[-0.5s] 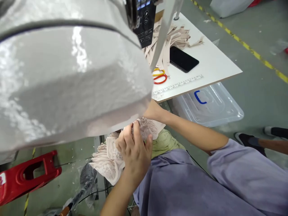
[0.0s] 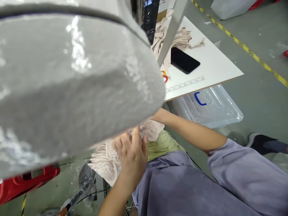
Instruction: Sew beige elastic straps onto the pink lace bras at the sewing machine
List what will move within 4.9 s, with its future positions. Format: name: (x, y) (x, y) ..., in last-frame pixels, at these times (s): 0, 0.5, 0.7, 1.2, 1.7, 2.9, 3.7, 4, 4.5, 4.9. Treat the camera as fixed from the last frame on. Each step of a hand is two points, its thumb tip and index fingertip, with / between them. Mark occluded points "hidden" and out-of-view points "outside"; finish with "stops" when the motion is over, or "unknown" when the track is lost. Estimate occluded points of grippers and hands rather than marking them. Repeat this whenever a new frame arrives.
pink lace bra: (150, 130) (153, 129) (142, 131) (139, 140) (145, 137) (166, 149) (153, 161) (153, 165) (149, 178) (146, 165)
beige elastic strap: hidden hidden hidden hidden hidden (193, 117) (153, 150) (153, 151) (147, 160) (143, 157)
left hand: (142, 136)/(137, 123) (143, 137)/(139, 123) (130, 135)/(122, 126) (119, 129)/(119, 131) (130, 125)/(123, 127) (133, 154)/(131, 156) (146, 153)/(147, 150) (146, 154)/(146, 158) (143, 167)/(147, 164) (140, 162)/(145, 162)

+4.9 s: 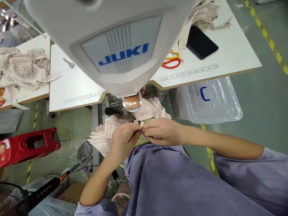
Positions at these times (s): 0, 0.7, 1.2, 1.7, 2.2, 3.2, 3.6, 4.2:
pink lace bra: (144, 133) (146, 135) (148, 131) (150, 130) (149, 129) (141, 115) (134, 116) (144, 107)
beige elastic strap: (142, 127) (142, 125) (144, 118) (150, 115) (150, 117) (136, 99) (135, 103) hidden
left hand: (140, 130)/(144, 130) (139, 120)/(141, 120) (136, 119)/(140, 120) (139, 122)/(141, 122) (141, 122)/(141, 122) (123, 111)/(131, 103) (119, 108)/(130, 103) (127, 105)/(130, 99)
right hand: (148, 135)/(149, 139) (145, 127)/(146, 133) (145, 119)/(141, 121) (147, 118)/(145, 122) (147, 120)/(144, 123) (136, 97)/(141, 103) (139, 100)/(133, 99) (142, 92)/(133, 88)

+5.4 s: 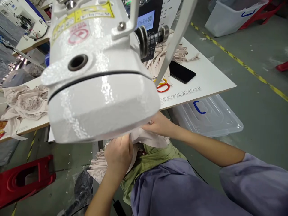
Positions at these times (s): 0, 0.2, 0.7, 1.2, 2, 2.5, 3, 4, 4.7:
pink lace bra: (144, 137) (144, 138) (146, 176) (140, 161) (151, 156) (155, 155) (144, 164) (138, 163) (150, 157)
beige elastic strap: hidden hidden (132, 153) (129, 148) (132, 144) (134, 146) (132, 152) (128, 151) (128, 145)
red and yellow scissors: (162, 86) (162, 86) (162, 86) (162, 86) (162, 86) (160, 91) (156, 166) (143, 165) (162, 108)
left hand: (126, 138)/(128, 131) (123, 139)/(122, 136) (127, 158)/(132, 163) (123, 152)/(123, 154) (130, 147)/(134, 150) (133, 147)/(135, 151) (130, 150)/(134, 150) (128, 151)/(131, 153) (123, 150)/(126, 145)
right hand: (139, 123)/(131, 117) (139, 125)/(134, 116) (141, 177)/(148, 178) (128, 152)/(130, 148) (134, 149)/(131, 149) (161, 89)/(156, 83) (162, 162)/(157, 152) (149, 161)/(143, 152) (163, 107)/(163, 101)

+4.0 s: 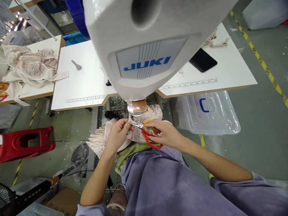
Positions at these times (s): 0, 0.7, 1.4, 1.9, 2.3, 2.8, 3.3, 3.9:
pink lace bra: (139, 134) (150, 131) (163, 132) (152, 112) (151, 111) (152, 110) stops
beige elastic strap: (130, 123) (131, 119) (155, 107) hidden hidden hidden hidden hidden
red and yellow scissors: (148, 131) (172, 86) (182, 64) stops
left hand: (131, 122)/(133, 126) (126, 122)/(129, 119) (150, 116)/(150, 127) (139, 111)/(138, 105) (136, 110)/(137, 105) (137, 109)/(138, 105) (137, 110)/(137, 106) (141, 111)/(142, 107)
right hand: (148, 136)/(144, 127) (173, 87)/(175, 82) (159, 108)/(152, 113) (142, 88)/(143, 88) (140, 87)/(143, 87) (142, 85)/(148, 86) (143, 86)/(143, 86) (145, 86)/(146, 87)

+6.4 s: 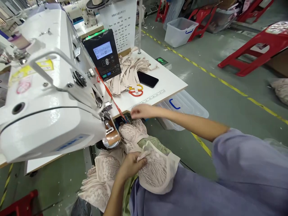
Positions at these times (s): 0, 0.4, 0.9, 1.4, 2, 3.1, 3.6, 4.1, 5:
pink lace bra: (154, 165) (146, 161) (132, 166) (132, 166) (125, 158) (118, 157) (118, 155) (120, 155) (122, 145)
beige elastic strap: hidden hidden (126, 94) (125, 151) (118, 136) hidden hidden hidden hidden
left hand: (150, 158)/(145, 163) (138, 153)/(137, 162) (120, 160)/(126, 157) (123, 160)/(127, 166) (116, 155)/(117, 146) (109, 144)/(112, 140) (109, 142)/(113, 139) (109, 142)/(112, 138) (107, 150)/(110, 145)
right hand: (131, 118)/(132, 117) (116, 93)/(119, 88) (125, 95)/(127, 95) (124, 158)/(122, 160) (115, 129)/(115, 132) unknown

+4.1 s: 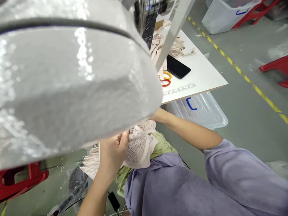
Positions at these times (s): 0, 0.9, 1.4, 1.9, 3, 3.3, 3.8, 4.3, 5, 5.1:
pink lace bra: (139, 147) (141, 136) (142, 136) (144, 134) (144, 133) (142, 133) (140, 136) (141, 134) (159, 150) (159, 150)
beige elastic strap: hidden hidden hidden hidden hidden hidden (140, 105) (142, 112) (153, 153) (148, 155)
left hand: (127, 130)/(130, 126) (123, 138)/(126, 133) (125, 139)/(127, 132) (143, 138)/(131, 125) (137, 135)/(133, 122) (133, 136)/(124, 124) (128, 131)/(114, 123) (132, 131)/(117, 124) (142, 153)/(144, 159) (142, 157)/(144, 162)

